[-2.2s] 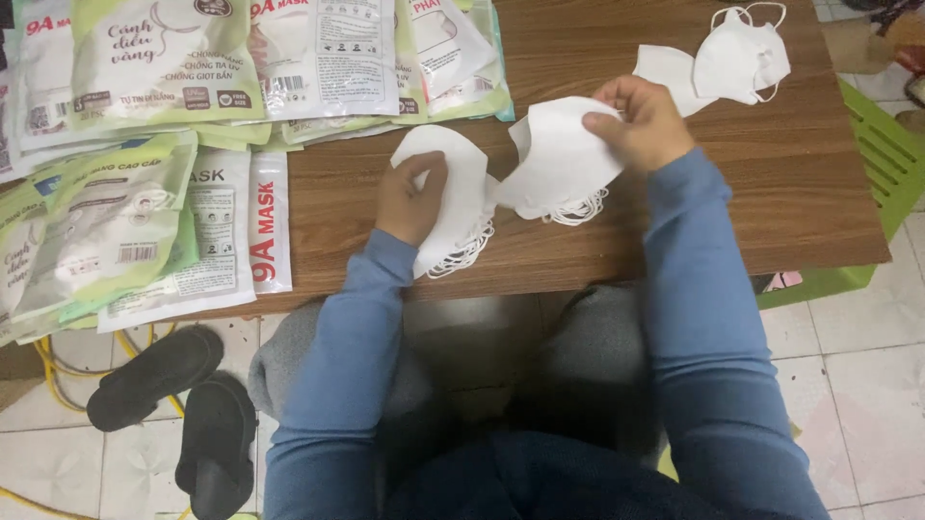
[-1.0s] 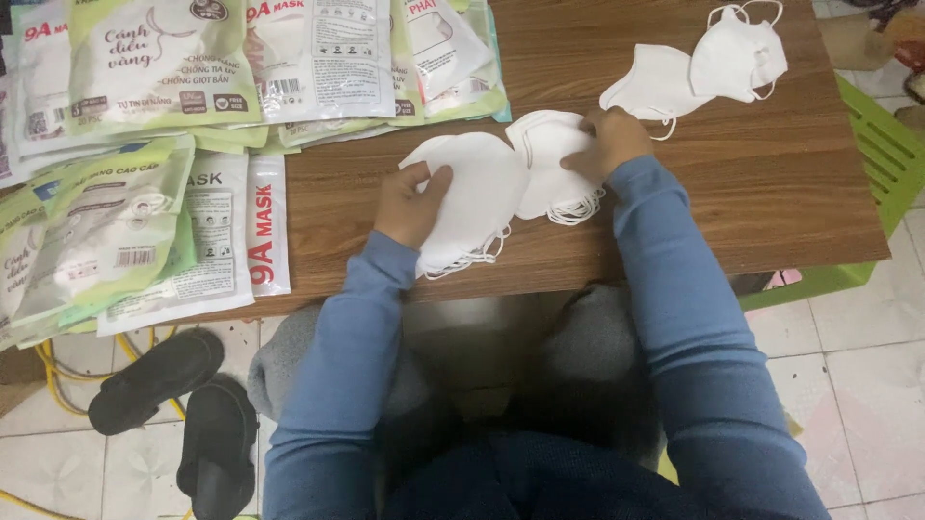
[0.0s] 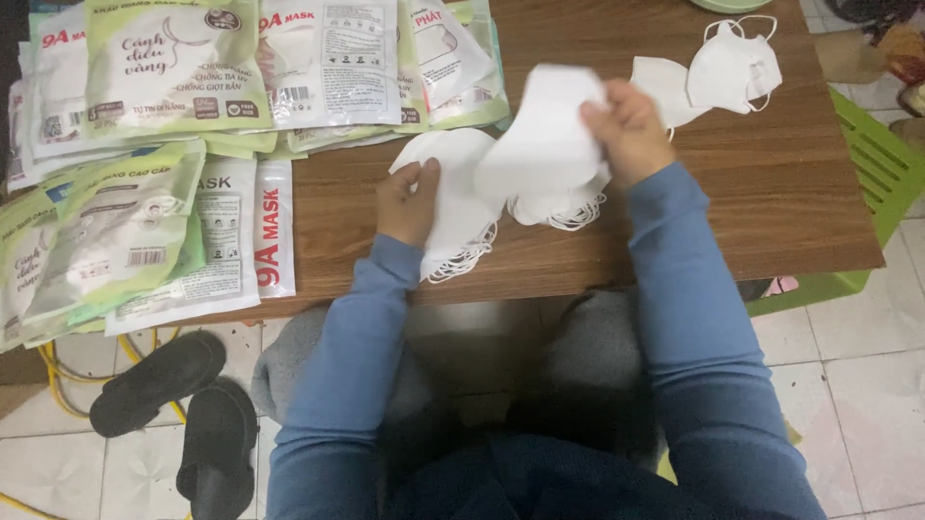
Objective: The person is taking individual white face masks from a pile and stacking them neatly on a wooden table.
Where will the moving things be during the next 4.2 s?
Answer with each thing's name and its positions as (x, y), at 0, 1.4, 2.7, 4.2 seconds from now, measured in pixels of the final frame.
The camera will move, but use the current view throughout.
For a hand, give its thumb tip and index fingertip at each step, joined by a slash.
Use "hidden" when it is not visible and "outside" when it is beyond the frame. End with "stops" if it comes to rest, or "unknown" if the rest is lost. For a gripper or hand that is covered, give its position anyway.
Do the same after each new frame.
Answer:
stack of white face masks: (457, 208) (466, 223) (467, 234) (461, 214)
white face mask: (546, 133) (469, 209) hidden hidden
white face mask: hidden (551, 178) (488, 198) (467, 195)
left hand: (433, 167)/(428, 168) (441, 182)/(429, 181) (451, 170)/(459, 170) (436, 186)/(448, 169)
right hand: (586, 111)/(584, 91) (556, 171)/(580, 141) (501, 182)/(505, 161) (553, 177)/(577, 144)

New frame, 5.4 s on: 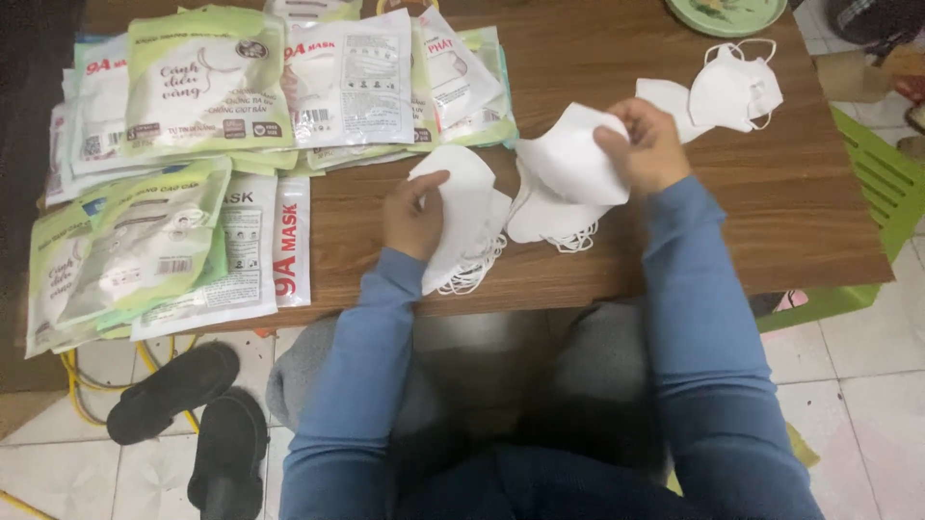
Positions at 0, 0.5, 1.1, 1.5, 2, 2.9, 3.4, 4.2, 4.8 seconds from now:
stack of white face masks: (465, 224) (475, 243) (475, 233) (467, 220) (478, 240) (445, 261) (452, 256) (467, 233) (474, 240)
white face mask: (578, 156) (491, 224) (476, 207) (461, 207) hidden hidden hidden hidden hidden
white face mask: hidden hidden (553, 195) (568, 169) (486, 220) (482, 212) (477, 218) (462, 216) hidden
white face mask: hidden hidden hidden hidden (564, 197) (564, 197) (564, 197) (550, 187) (477, 223)
left hand: (432, 192)/(447, 177) (465, 201)/(470, 198) (441, 184)/(446, 182) (439, 187)/(439, 187) (465, 193)/(467, 193) (449, 194)/(450, 178) (448, 211)/(459, 191) (452, 194)/(453, 193) (443, 190)/(436, 190)
right hand: (596, 130)/(606, 119) (507, 189)/(502, 177) (562, 191)/(571, 165) (590, 157)/(593, 124) (487, 206)/(495, 163) (503, 382)/(488, 378) (562, 193)/(585, 163) (571, 150)/(568, 136) (560, 180)/(567, 156)

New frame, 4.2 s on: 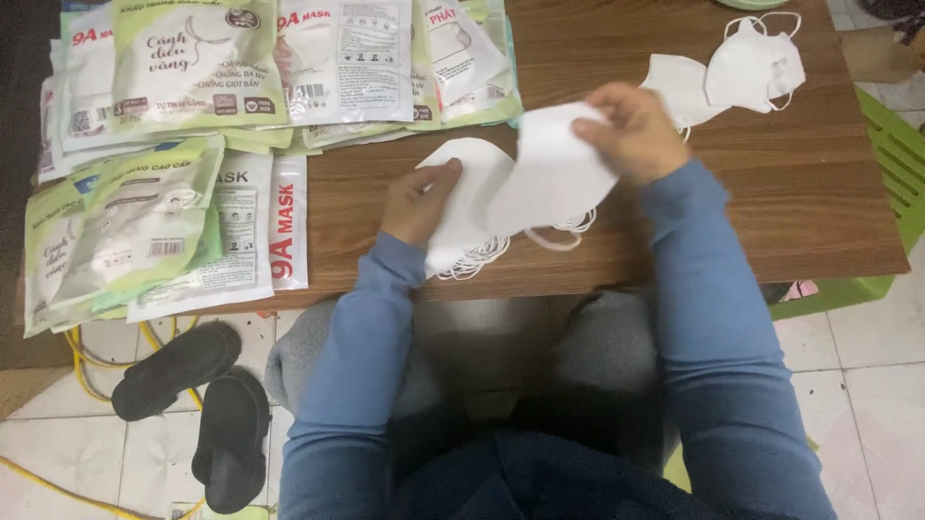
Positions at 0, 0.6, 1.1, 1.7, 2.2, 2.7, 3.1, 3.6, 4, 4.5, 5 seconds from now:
stack of white face masks: (465, 214) (474, 221) (485, 218) (483, 207) (479, 208) (471, 252) stops
white face mask: (556, 166) (479, 203) (481, 206) (479, 187) (469, 182) hidden hidden hidden hidden hidden hidden
white face mask: hidden (555, 174) (555, 174) (582, 126) (555, 159) (493, 200) (476, 175) (451, 163) (452, 165) (466, 167) hidden
white face mask: hidden hidden hidden hidden hidden hidden (558, 185) (558, 185) (558, 178) (527, 210) (488, 209)
left hand: (455, 173)/(456, 171) (446, 168)/(439, 168) (438, 160)/(434, 161) (434, 167)/(435, 154) (426, 160)/(430, 154) (449, 172)/(457, 170) (426, 155)/(432, 152) (390, 144)/(403, 140) (393, 143)/(405, 143) (434, 156)/(438, 151) (475, 185)/(478, 176)
right hand: (580, 127)/(577, 111) (568, 159)/(576, 133) (567, 172)/(586, 143) (616, 104)/(622, 95) (578, 131)/(577, 112) (516, 161)/(515, 147) (537, 129)/(535, 121) (558, 173)/(583, 139) (564, 170)/(578, 151) (536, 193)/(537, 161) (497, 196)/(502, 176)

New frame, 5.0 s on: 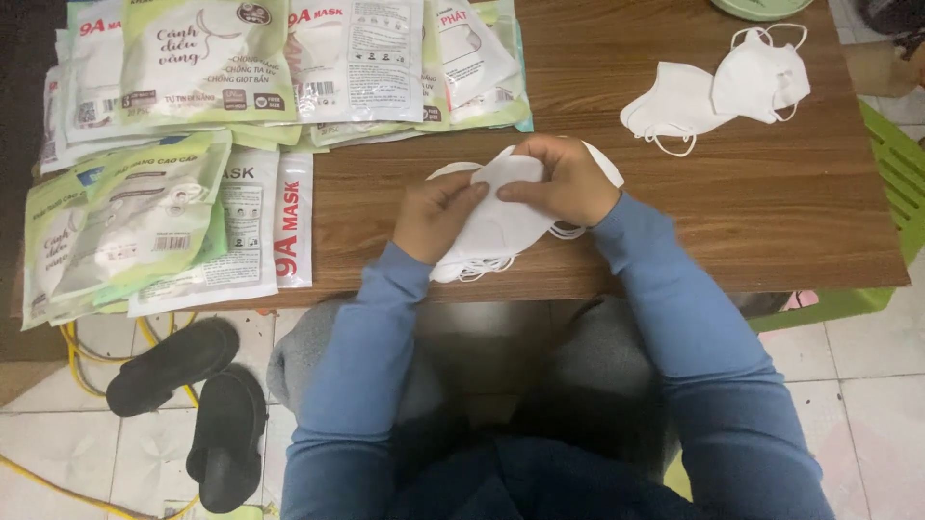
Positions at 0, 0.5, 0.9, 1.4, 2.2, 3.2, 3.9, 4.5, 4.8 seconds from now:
stack of white face masks: (462, 266) (437, 252) (466, 264) (589, 167) (616, 174) stops
white face mask: (499, 209) (379, 151) (390, 157) (468, 185) (470, 172) hidden hidden hidden hidden
white face mask: hidden hidden hidden (601, 154) (520, 208) (475, 187) stops
left hand: (481, 187)/(484, 178) (321, 140)/(326, 122) (341, 135)/(353, 129) (418, 156)/(425, 150) (451, 172)/(455, 165) stops
right hand: (503, 198)/(508, 178) (451, 233)/(466, 167) (474, 252)/(484, 181) (605, 164)/(637, 105) (524, 177)/(521, 170) (587, 163)/(624, 112) (623, 140)/(626, 111) (629, 148)/(632, 123) (627, 147)/(632, 128)

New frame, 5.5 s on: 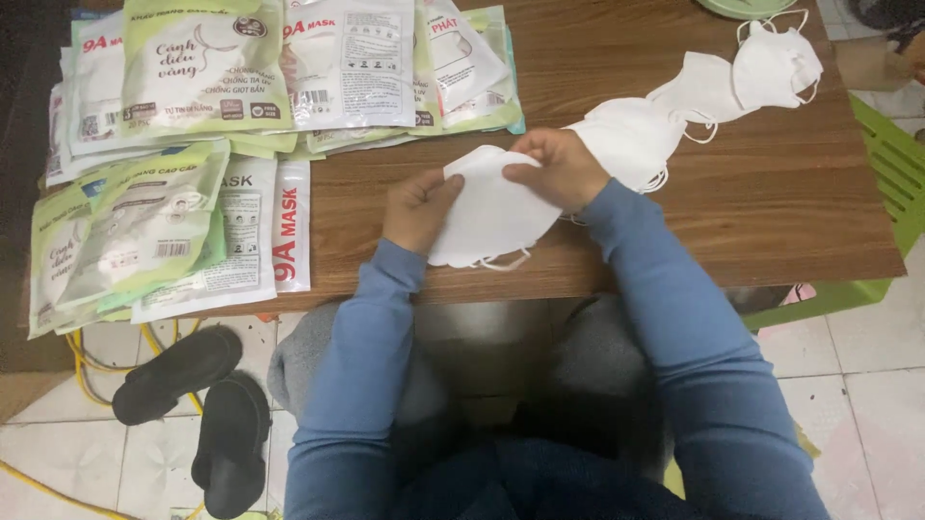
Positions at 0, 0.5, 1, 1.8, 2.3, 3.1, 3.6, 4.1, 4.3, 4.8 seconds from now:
white face mask: (491, 207) (482, 206) (474, 193) (467, 169) hidden hidden hidden hidden hidden hidden
white face mask: hidden hidden (585, 164) (516, 213) (479, 193) (476, 194) (467, 184) hidden hidden hidden
white face mask: hidden hidden hidden hidden (584, 167) (584, 167) (545, 186) (493, 207) (471, 189) (474, 193)
left hand: (453, 179)/(456, 174) (457, 175)/(450, 143) (448, 184)/(462, 171) (478, 187)/(469, 178) (458, 181)/(460, 181) (457, 184)/(459, 184) (451, 179)/(446, 176) (467, 192)/(463, 191) (455, 184)/(452, 182) (453, 183)/(450, 182)
right hand: (510, 174)/(509, 166) (493, 190)/(493, 170) (598, 156)/(613, 120) (523, 207)/(520, 186) (591, 157)/(613, 122) (593, 164)/(620, 120) (561, 154)/(561, 141) (503, 179)/(503, 172) (566, 139)/(569, 131) (595, 168)/(617, 118)

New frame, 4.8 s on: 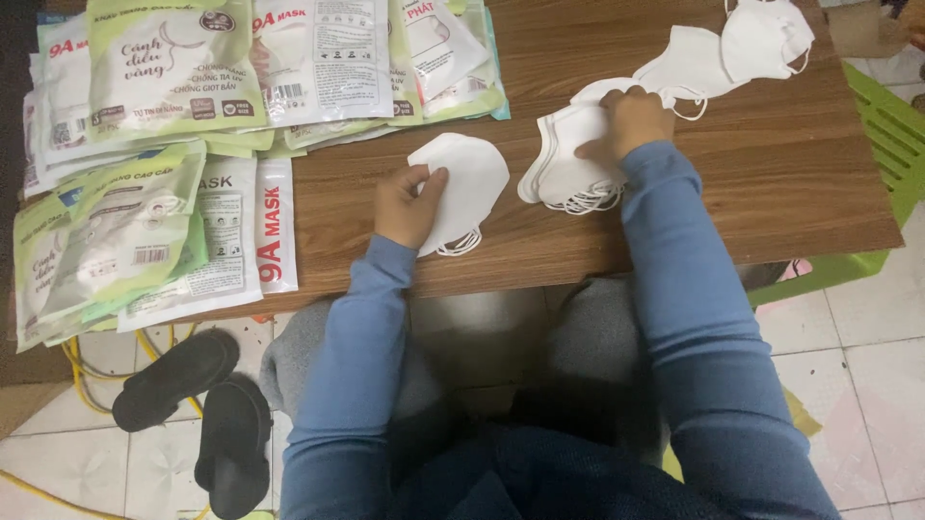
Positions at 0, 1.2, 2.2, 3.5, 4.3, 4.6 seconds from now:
white face mask: (575, 153) (468, 195) (472, 190) hidden hidden hidden
white face mask: hidden (572, 159) (572, 159) (475, 199) (468, 189) (458, 185)
white face mask: hidden hidden hidden hidden (587, 145) (566, 136)
left hand: (440, 175)/(438, 174) (441, 174)/(439, 175) (444, 171)/(448, 176) (455, 166)/(460, 171) (444, 165)/(452, 169) (440, 162)/(447, 168)
right hand: (586, 154)/(607, 102) (548, 121)/(554, 108) (601, 145)/(627, 100) (499, 169)/(504, 158) (601, 143)/(622, 111) (579, 136)/(587, 107)

